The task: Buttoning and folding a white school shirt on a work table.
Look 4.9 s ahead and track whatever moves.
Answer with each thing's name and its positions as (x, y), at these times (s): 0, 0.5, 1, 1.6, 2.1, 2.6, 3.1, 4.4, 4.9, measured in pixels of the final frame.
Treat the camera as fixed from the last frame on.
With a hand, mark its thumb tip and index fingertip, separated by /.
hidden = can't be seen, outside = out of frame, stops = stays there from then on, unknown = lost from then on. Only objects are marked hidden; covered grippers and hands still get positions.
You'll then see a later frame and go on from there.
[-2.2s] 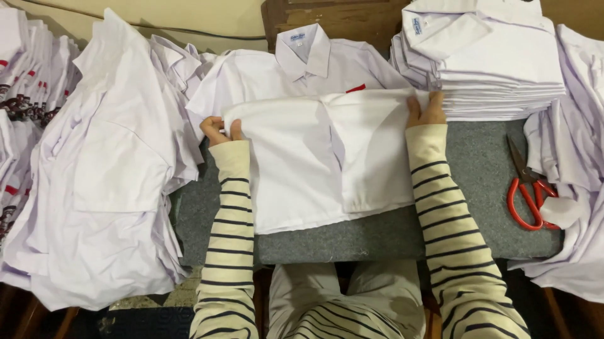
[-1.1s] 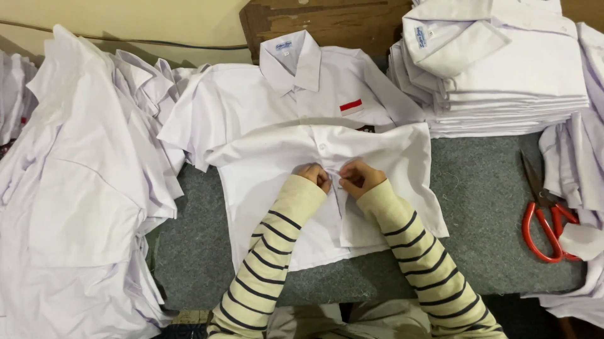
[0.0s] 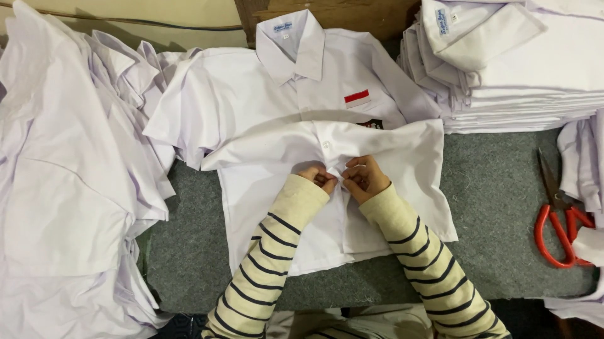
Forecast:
right hand: (347, 182)/(350, 166) (342, 184)/(349, 166) (334, 186)/(345, 165) (343, 180)/(350, 168) (342, 179)/(350, 169) (340, 184)/(349, 166) (336, 186)/(346, 166) (335, 184)/(341, 176) (339, 179)/(340, 176)

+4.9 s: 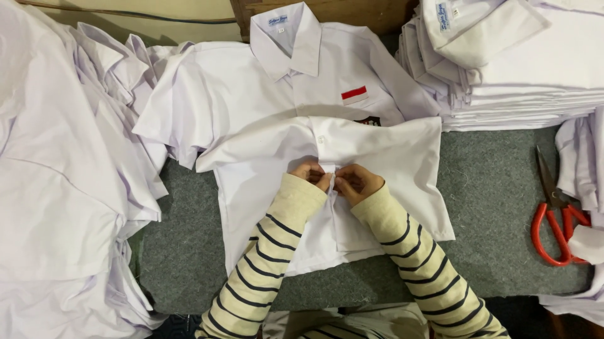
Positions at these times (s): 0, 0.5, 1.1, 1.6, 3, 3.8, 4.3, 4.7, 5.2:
white short-sleeved school shirt: (320, 140) (320, 141) (320, 141) (320, 140) (321, 143) (322, 148) (322, 153) stops
left hand: (330, 176)/(323, 174) (328, 176)/(321, 175) (330, 178)/(324, 174) (333, 181)/(323, 173) (324, 163)/(318, 164) (360, 275)/(340, 241) (352, 291)/(353, 282) (232, 281)/(215, 281) (242, 273)/(226, 282)
right hand: (336, 179)/(337, 175) (334, 181)/(337, 176) (339, 173)/(337, 176) (339, 174)/(337, 178) (349, 199)/(340, 185) (349, 196)/(345, 185) (334, 215)/(330, 210) (439, 226)/(450, 220) (327, 242)/(327, 238)

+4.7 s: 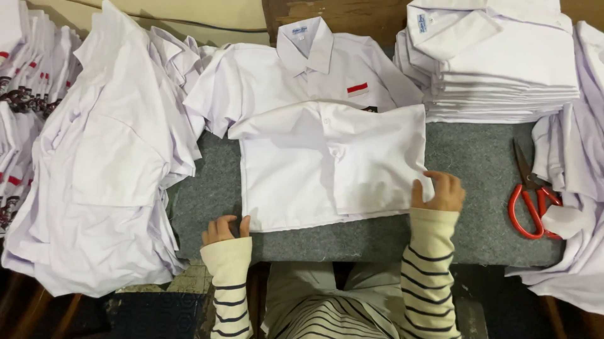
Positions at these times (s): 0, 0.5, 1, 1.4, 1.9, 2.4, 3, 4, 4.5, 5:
white short-sleeved school shirt: (326, 124) (326, 125) (326, 126) (324, 126) (327, 126) (325, 127) (326, 135) (323, 183) (324, 194) (326, 194)
left hand: (247, 220)/(233, 220) (255, 218)/(241, 224) (255, 220)/(243, 226) (252, 221)/(241, 227) (252, 222)/(243, 225) (250, 222)/(241, 224) (242, 229)/(228, 222) (225, 272)/(212, 261) (229, 284)/(220, 268) (237, 258)/(221, 250)
right hand: (419, 182)/(427, 177) (326, 192)/(326, 188) (314, 177)/(317, 177) (369, 170)/(368, 175) (526, 207)/(530, 200) (490, 198)/(479, 211) (440, 210)/(445, 210) (449, 275)/(463, 253) (437, 294)/(442, 268) (437, 260)/(444, 256)

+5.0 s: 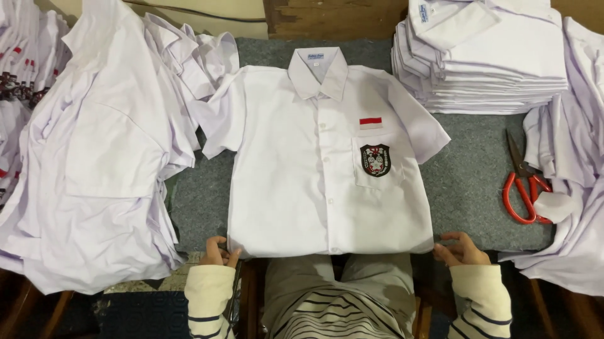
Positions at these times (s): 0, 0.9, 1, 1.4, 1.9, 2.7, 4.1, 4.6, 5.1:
white short-sleeved school shirt: (327, 184) (332, 184) (332, 184) (333, 187) (333, 190) (341, 193) stops
left hand: (239, 250)/(222, 242) (220, 233)/(217, 225) (224, 223)/(213, 210) (223, 192)/(205, 181) (205, 160)/(178, 157) (336, 143)/(334, 139) (345, 122)/(338, 129) (341, 124)/(338, 128) (336, 135)/(331, 121)
right hand: (437, 246)/(443, 242) (455, 223)/(469, 205) (443, 207)/(467, 185) (510, 150)/(505, 165) (520, 149)/(521, 166) (356, 133)/(355, 130) (352, 119)/(355, 106) (348, 122)/(357, 98) (342, 123)/(341, 119)

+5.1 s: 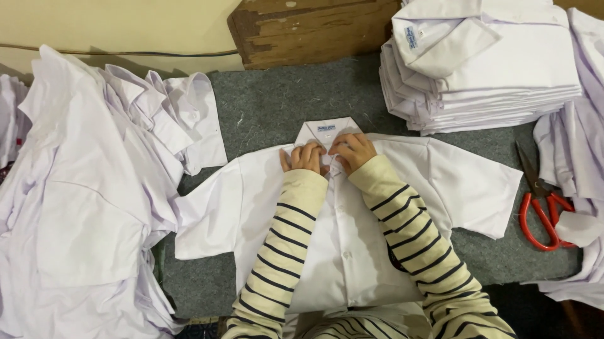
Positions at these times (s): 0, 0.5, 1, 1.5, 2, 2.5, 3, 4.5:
left hand: (329, 170)/(321, 156) (324, 169)/(308, 137) (324, 172)/(301, 127) (201, 207)/(180, 195) (81, 200)/(83, 193) (288, 159)/(286, 153) (296, 146)/(294, 137) (293, 137)/(292, 135)
right hand: (334, 156)/(332, 152) (339, 156)/(329, 158) (338, 158)/(331, 160) (337, 156)/(330, 157) (337, 158)/(330, 159) (335, 157)/(331, 157) (329, 151)/(329, 144) (308, 122)/(313, 124)

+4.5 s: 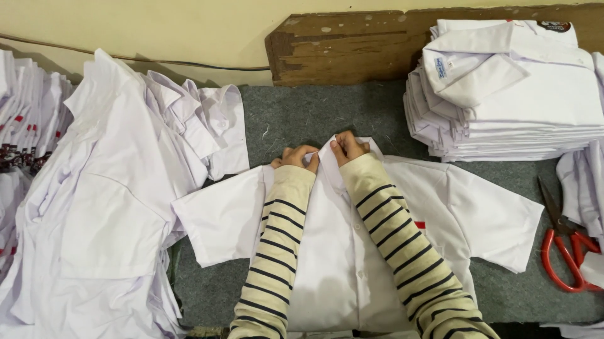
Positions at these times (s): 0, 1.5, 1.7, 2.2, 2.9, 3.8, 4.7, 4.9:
left hand: (317, 156)/(316, 153) (310, 151)/(309, 152) (310, 151)/(308, 151) (325, 157)/(324, 155) (342, 191)/(328, 158) (355, 182)/(353, 161) (360, 184)/(351, 149) (362, 182)/(350, 147)
right hand: (333, 143)/(337, 145) (334, 145)/(335, 147) (334, 144)/(335, 144) (327, 153)/(335, 138) (346, 185)/(332, 150) (359, 153)/(366, 139) (364, 138)/(372, 131) (371, 136)/(374, 132)

